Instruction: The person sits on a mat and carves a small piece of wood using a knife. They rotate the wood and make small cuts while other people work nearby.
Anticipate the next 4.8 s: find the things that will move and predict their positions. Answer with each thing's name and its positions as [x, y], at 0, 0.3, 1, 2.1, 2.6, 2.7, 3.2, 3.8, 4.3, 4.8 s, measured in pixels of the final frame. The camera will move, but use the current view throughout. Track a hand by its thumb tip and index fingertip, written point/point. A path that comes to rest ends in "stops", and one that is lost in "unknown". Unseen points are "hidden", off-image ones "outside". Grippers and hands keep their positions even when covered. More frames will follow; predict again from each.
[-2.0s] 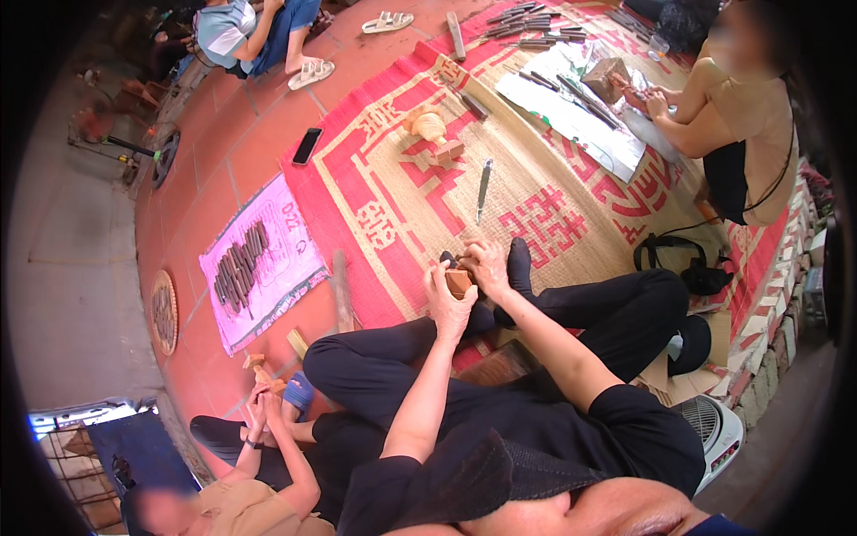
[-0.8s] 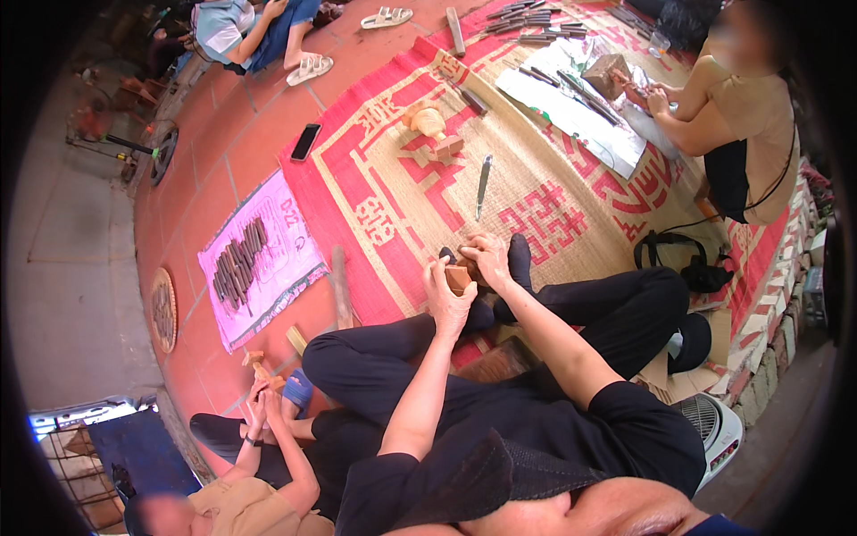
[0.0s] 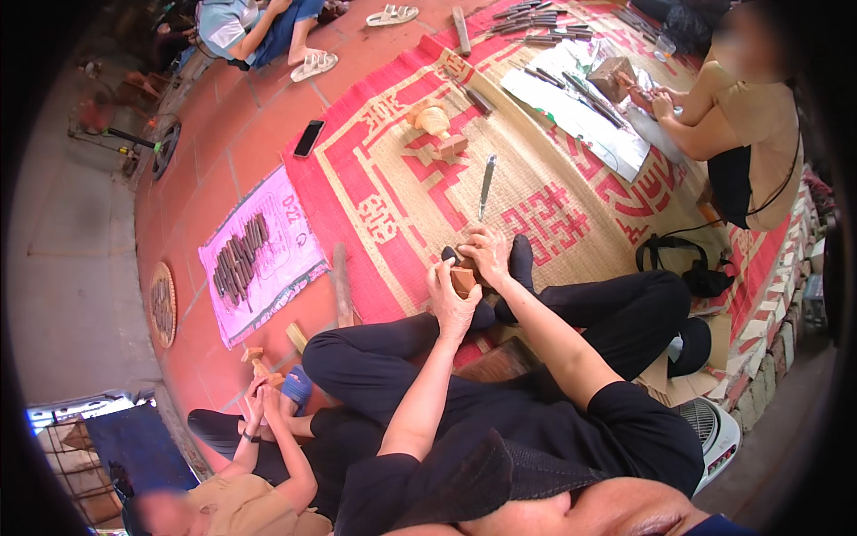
right hand: [463, 255]/[461, 252] [459, 259]/[458, 255] [460, 260]/[460, 255] [468, 255]/[467, 252] [475, 252]/[477, 250] [465, 255]/[465, 252] [464, 262]/[469, 254] [473, 247]/[480, 242] [459, 260]/[462, 249] [475, 253]/[473, 251]

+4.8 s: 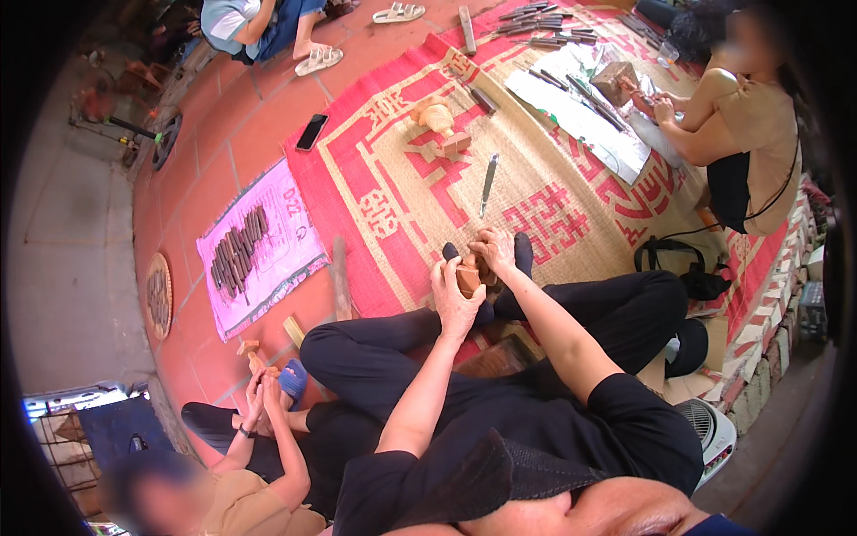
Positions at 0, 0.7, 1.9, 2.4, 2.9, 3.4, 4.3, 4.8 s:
right hand: [473, 250]/[471, 249] [467, 255]/[471, 253] [466, 256]/[467, 254] [474, 246]/[476, 243] [471, 248]/[474, 246] [468, 249]/[471, 243] [465, 255]/[465, 252] [463, 265]/[459, 266]

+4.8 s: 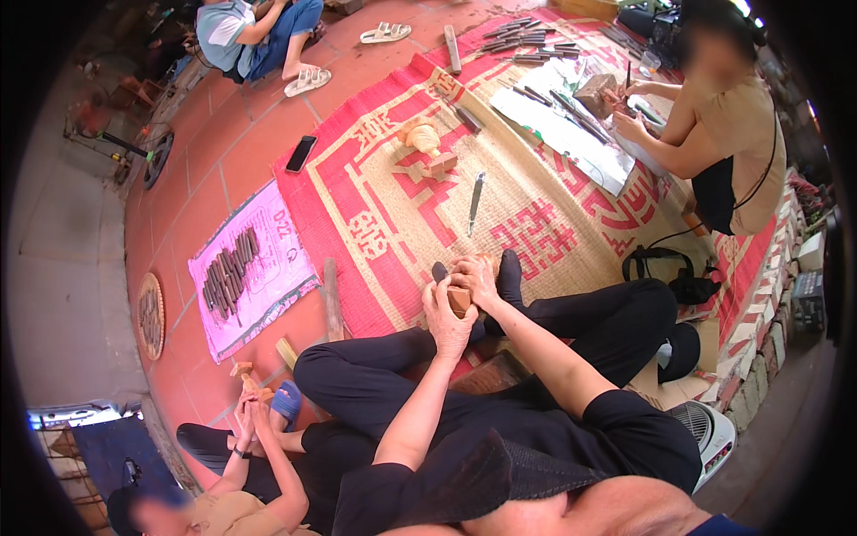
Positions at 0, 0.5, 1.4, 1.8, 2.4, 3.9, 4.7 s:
right hand: [453, 283]/[450, 284] [455, 279]/[451, 277] [462, 270]/[465, 264] stops

